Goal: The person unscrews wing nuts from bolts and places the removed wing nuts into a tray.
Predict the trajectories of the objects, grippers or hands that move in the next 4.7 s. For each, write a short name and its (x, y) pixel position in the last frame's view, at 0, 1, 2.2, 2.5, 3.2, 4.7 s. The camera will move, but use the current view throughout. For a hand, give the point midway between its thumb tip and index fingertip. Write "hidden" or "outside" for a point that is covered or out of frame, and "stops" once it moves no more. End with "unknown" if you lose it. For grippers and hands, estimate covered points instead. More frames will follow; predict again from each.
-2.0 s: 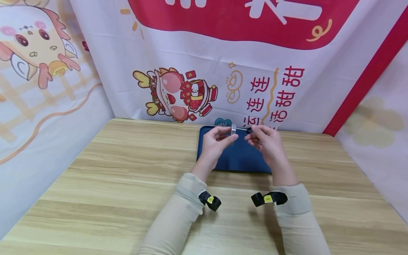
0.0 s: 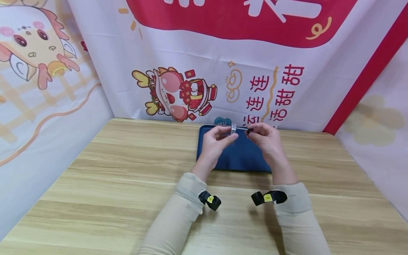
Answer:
silver metal plate with bolt: (233, 129) (233, 129) (229, 128) (229, 129) (230, 130) (238, 144)
black wing nut: (250, 130) (254, 128) (264, 146) (264, 150) (260, 158) (259, 159)
left hand: (231, 131) (231, 131) (227, 130) (227, 131) (228, 132) (236, 140)
right hand: (244, 130) (250, 129) (262, 147) (262, 150) (259, 156) (246, 144)

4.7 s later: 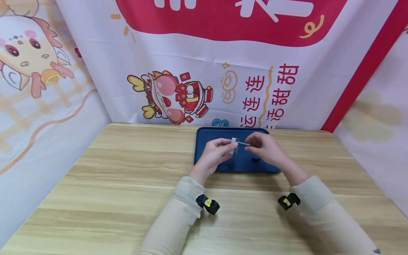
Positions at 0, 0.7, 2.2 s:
silver metal plate with bolt: (235, 145) (238, 150) (237, 174)
left hand: (232, 142) (234, 146) (233, 171)
right hand: (243, 145) (240, 148) (240, 173)

